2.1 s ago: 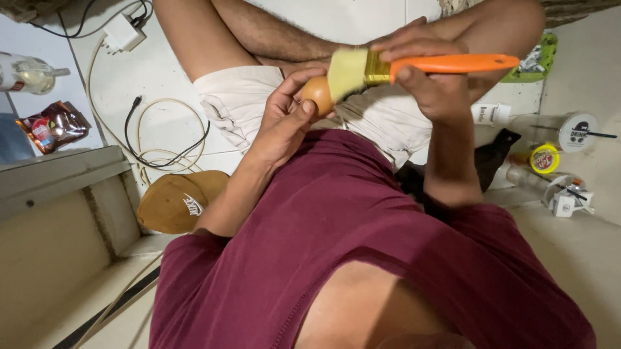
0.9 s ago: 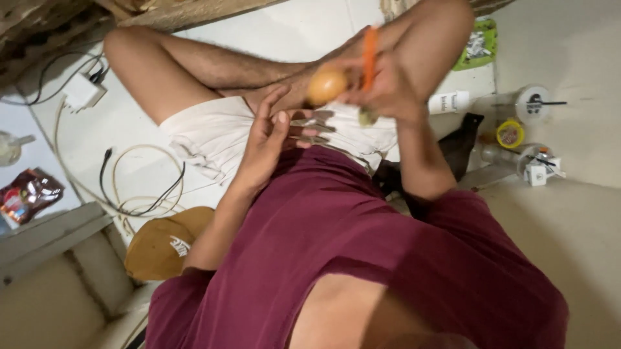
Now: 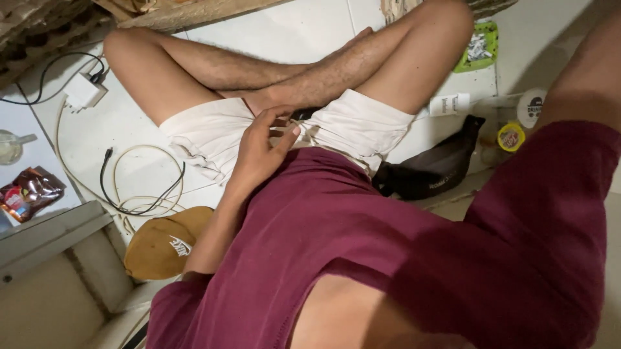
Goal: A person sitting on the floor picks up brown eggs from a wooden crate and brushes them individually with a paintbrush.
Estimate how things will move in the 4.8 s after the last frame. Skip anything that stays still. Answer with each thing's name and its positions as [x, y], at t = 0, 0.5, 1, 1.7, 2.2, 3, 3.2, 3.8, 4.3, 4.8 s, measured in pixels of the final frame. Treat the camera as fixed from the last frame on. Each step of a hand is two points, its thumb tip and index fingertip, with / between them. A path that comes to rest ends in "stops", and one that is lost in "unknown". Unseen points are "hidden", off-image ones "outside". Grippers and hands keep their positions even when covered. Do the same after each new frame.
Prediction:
orange-handled paintbrush: hidden hidden [415, 21] [339, 36] [350, 16] [334, 25] [333, 32] [341, 25] [343, 34] [339, 39]
left hand: [297, 128]/[292, 108] [280, 109]/[274, 94] [232, 20]/[218, 18] outside outside [268, 49]/[279, 40] [272, 56]/[281, 41] [266, 43]/[282, 32] [265, 42]/[283, 32] [268, 54]/[282, 43]

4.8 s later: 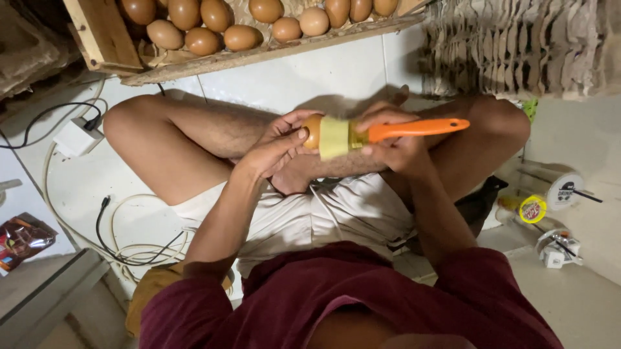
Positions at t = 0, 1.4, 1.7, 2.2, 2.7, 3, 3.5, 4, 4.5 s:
right hand: [355, 151]/[357, 130] [351, 156]/[352, 133] [353, 136]/[360, 116] [357, 135]/[360, 114] [358, 152]/[358, 132] [353, 151]/[353, 131] [356, 132]/[361, 114] stops

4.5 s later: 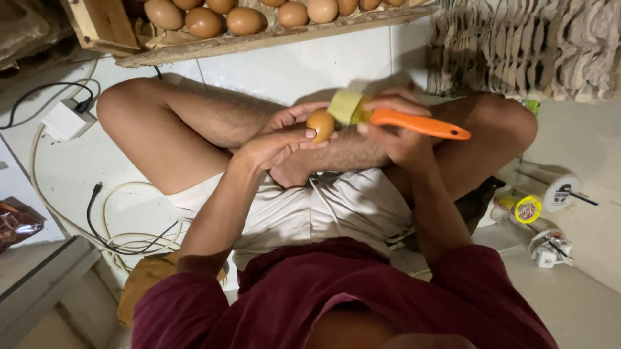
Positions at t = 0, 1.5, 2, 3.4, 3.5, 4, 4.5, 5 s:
left hand: [315, 135]/[330, 103] [315, 131]/[323, 106] [318, 139]/[324, 105] [308, 123]/[325, 96] [311, 125]/[325, 96] [312, 129]/[329, 105] stops
right hand: [359, 127]/[365, 106] [356, 126]/[362, 105] [360, 123]/[367, 106] [358, 126]/[364, 104] [357, 141]/[358, 120] [361, 141]/[363, 123] [367, 129]/[364, 109] [361, 134]/[363, 115]

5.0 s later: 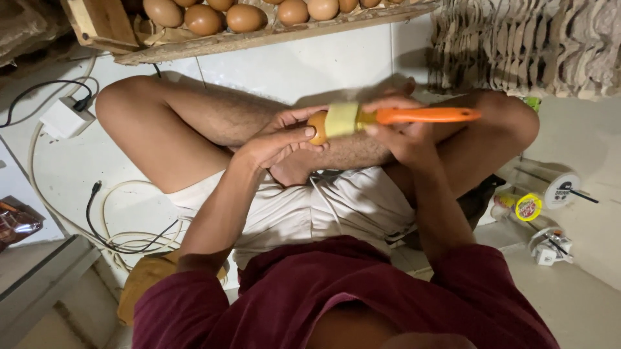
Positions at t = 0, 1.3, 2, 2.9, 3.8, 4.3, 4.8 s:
right hand: [362, 133]/[364, 113] [364, 116]/[368, 95] [365, 118]/[368, 98] [372, 111]/[364, 96] [371, 118]/[360, 106] [377, 131]/[361, 120] [379, 136]/[359, 126]

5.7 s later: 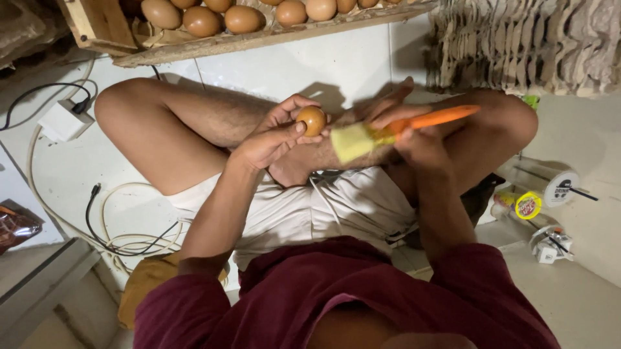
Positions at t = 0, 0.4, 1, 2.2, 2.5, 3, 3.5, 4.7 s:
orange-handled paintbrush: [404, 126] [383, 131] [384, 142] [391, 123] [387, 123] [387, 125] [386, 123] [379, 123]
brown egg: [310, 120] [307, 121] [311, 119] [306, 111] stops
left hand: [305, 124]/[319, 105] [304, 128]/[315, 108] [306, 123]/[319, 105] [299, 114]/[313, 95] [297, 109]/[313, 91] [296, 106]/[314, 83] [301, 115]/[311, 95] [301, 113]/[311, 91]
right hand: [397, 125]/[372, 117] [359, 140]/[351, 121] [358, 159]/[342, 145] [367, 130]/[360, 112] [364, 128]/[356, 114] [364, 130]/[356, 116] [359, 129]/[354, 115] [353, 127]/[350, 115]

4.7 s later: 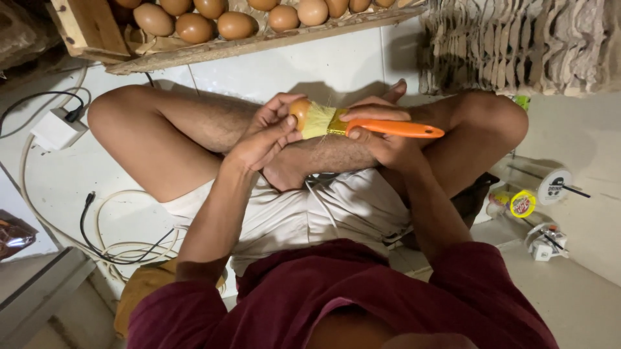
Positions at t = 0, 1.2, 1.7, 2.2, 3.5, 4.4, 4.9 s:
orange-handled paintbrush: [372, 126] [368, 120] [369, 123] [376, 113] [384, 113] [386, 125] [389, 125]
left hand: [294, 117]/[304, 95] [291, 105]/[305, 96] [292, 108]/[307, 100] [296, 118]/[307, 102] [292, 116]/[307, 102] [289, 122]/[306, 110] [292, 124]/[308, 113]
right hand: [346, 131]/[342, 118] [345, 126]/[343, 110] [342, 128]/[340, 111] [354, 113]/[356, 95] [362, 113]/[358, 98] [365, 131]/[354, 118] [372, 134]/[359, 120]

